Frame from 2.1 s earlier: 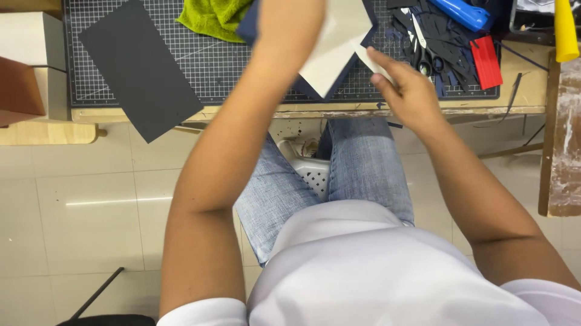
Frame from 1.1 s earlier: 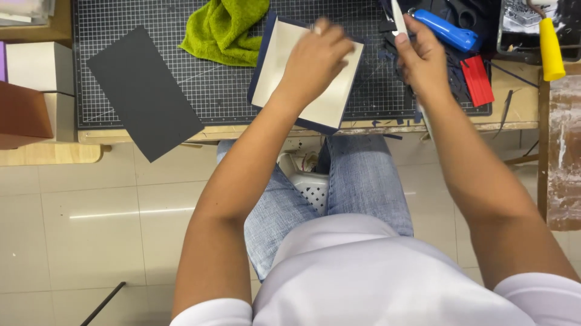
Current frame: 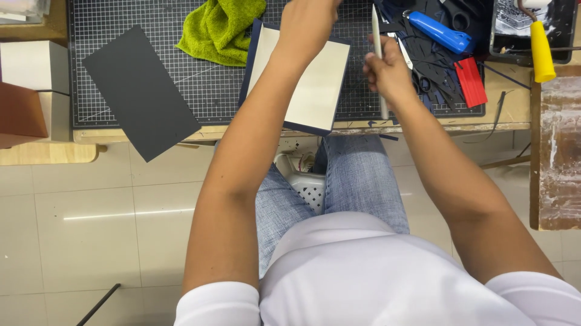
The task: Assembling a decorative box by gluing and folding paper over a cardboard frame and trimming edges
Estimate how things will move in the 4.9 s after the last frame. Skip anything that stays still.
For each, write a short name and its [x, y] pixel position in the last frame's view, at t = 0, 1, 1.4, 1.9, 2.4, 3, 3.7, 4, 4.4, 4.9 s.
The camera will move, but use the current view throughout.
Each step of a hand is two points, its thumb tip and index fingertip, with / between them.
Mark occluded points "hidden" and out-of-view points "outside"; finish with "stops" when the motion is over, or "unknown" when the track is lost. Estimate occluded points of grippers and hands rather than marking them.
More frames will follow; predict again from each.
navy box with cream interior: hidden [297, 79] [296, 77] [299, 77] [302, 85] [305, 89] stops
white bone folder: [379, 62] [387, 47] [384, 51] [387, 64] [400, 102] [374, 17] [367, 24] [345, 50] [360, 41] [371, 7]
right hand: [368, 54]/[368, 41] [387, 49]/[370, 21] [384, 64]/[374, 32] [370, 67]/[363, 59] [399, 115]/[394, 87] [374, 25]/[359, 10] [373, 47]/[360, 14] [357, 67]/[353, 24] [360, 66]/[356, 21] [385, 27]/[352, 6]

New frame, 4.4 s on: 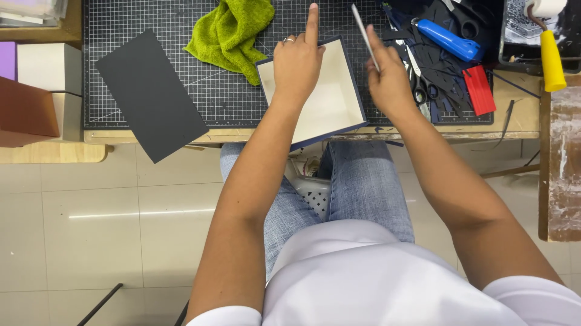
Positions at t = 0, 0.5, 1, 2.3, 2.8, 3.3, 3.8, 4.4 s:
white bone folder: [370, 47] [382, 15] [383, 43] [374, 42] [380, 41] [390, 63] [361, 144] [396, 79]
left hand: [324, 47]/[314, 6] [319, 46]/[312, 3] [320, 48]/[312, 3] [325, 46]/[310, 3] [324, 47]/[310, 5] [286, 46]/[291, 35] [385, 66]/[342, 43] [364, 84]/[359, 70]
right hand: [370, 72]/[366, 28] [395, 34]/[363, 13] [392, 51]/[368, 20] [383, 47]/[360, 24] [380, 57]/[371, 22] [385, 79]/[383, 60] [358, 111]/[356, 98] [385, 75]/[388, 61]

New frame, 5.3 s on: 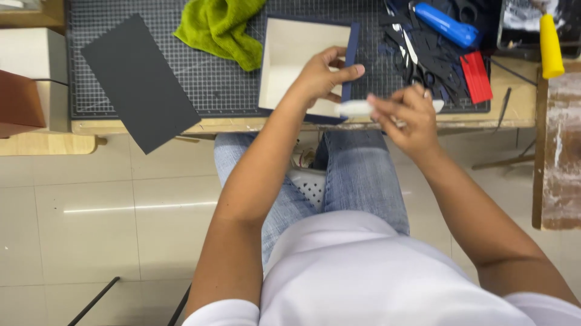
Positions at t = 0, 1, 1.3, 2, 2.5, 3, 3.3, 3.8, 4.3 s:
navy box with cream interior: [309, 70] [292, 53] [274, 52] [288, 47] [291, 54] stops
white bone folder: [390, 108] [470, 75] [475, 76] stops
black-handled scissors: [415, 62] [415, 62] [417, 58] [396, 77] [358, 111] [358, 109] [358, 109] [359, 109] [402, 52]
left hand: [361, 66]/[356, 54] [327, 29]/[330, 40] [265, 60]/[263, 56] [324, 57]/[326, 58] [332, 63]/[327, 56] [332, 65]/[328, 56] [332, 66]/[330, 58] [331, 67]/[329, 59] [330, 69]/[324, 59]
right hand: [373, 109]/[373, 94] [459, 79]/[467, 63] [414, 81]/[426, 74] [389, 105]/[401, 102] [355, 127]/[353, 134] [358, 126]/[358, 137] [364, 126]/[361, 141] [365, 127]/[362, 144] [365, 74]/[390, 60]

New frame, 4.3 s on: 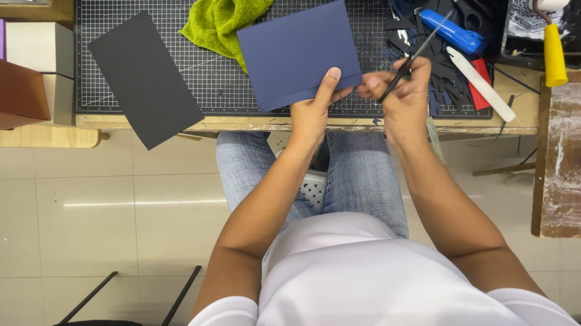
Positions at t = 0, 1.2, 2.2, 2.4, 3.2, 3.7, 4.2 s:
black-handled scissors: [413, 58] [372, 14] [317, 133] [315, 132] [312, 132] [315, 136] [338, 74]
left hand: [337, 72]/[331, 62] [340, 68]/[320, 46] [285, 101]/[285, 84] [288, 103]/[286, 83] [286, 104]/[285, 84] [280, 103]/[284, 85] [274, 108]/[280, 109]
right hand: [371, 78]/[396, 66] [345, 37]/[371, 5] [320, 158]/[321, 159] [320, 157]/[321, 162] [319, 155]/[324, 165] [325, 159]/[343, 160] [318, 106]/[323, 111]

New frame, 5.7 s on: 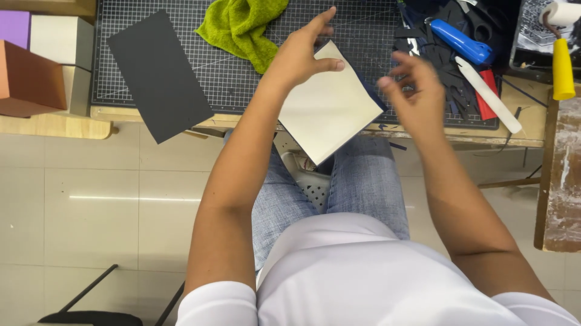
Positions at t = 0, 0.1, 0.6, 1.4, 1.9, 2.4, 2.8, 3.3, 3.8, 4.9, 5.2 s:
navy box with cream interior: [325, 102] [324, 102] [324, 103] [332, 99] [338, 96] [335, 96] [337, 99] [331, 102] [331, 102] [334, 100] [336, 101]
yellow-handled glue roller: [560, 45] [560, 45] [560, 45] [572, 33] outside [561, 8] outside outside [400, 98] [364, 48] [373, 61]
left hand: [340, 70]/[333, 9] [334, 70]/[331, 20] [323, 46]/[314, 3] [355, 31]/[368, 16] [364, 38]/[373, 13] [362, 36]/[371, 13] [362, 46]/[374, 19] [355, 36]/[367, 20] [350, 31]/[362, 17] outside/[339, 3] outside/[341, 5]
right hand: [383, 79]/[395, 56] [359, 91]/[372, 68] [369, 86]/[369, 91] [550, 48]/[577, 45] [580, 34]/outside [556, 21]/[564, 15] [579, 47]/outside [577, 63]/outside [418, 123]/[414, 103] [388, 70]/[386, 49] [397, 87]/[395, 63]

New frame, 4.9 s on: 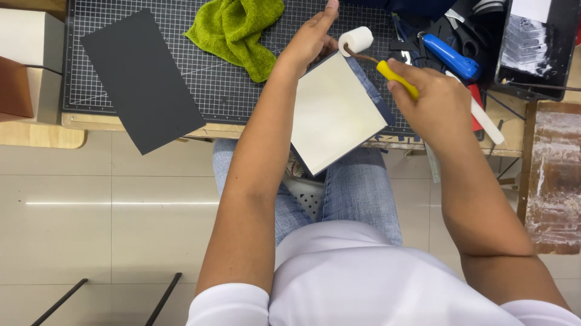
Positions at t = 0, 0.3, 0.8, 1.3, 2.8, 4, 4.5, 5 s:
navy box with cream interior: [334, 110] [336, 112] [334, 111] [334, 109] [336, 109] [338, 108] [334, 105] [317, 77]
yellow-handled glue roller: [381, 65] [390, 80] [414, 114] [438, 133] [447, 124] [471, 107] [537, 63] [539, 59]
left hand: [333, 5]/[340, 12] [334, 4]/[341, 14] [338, 8]/[352, 15] [339, 7]/[353, 15] [341, 9]/[353, 19] [339, 0]/[352, 24] [328, 174]/[348, 139] [350, 80]/[332, 62]
right hand: [393, 85]/[391, 63] [403, 102]/[400, 78] [431, 137]/[428, 112] [453, 154]/[450, 130] [458, 146]/[460, 123] [483, 128]/[490, 107] [533, 71]/[548, 58] [472, 100]/[483, 92]

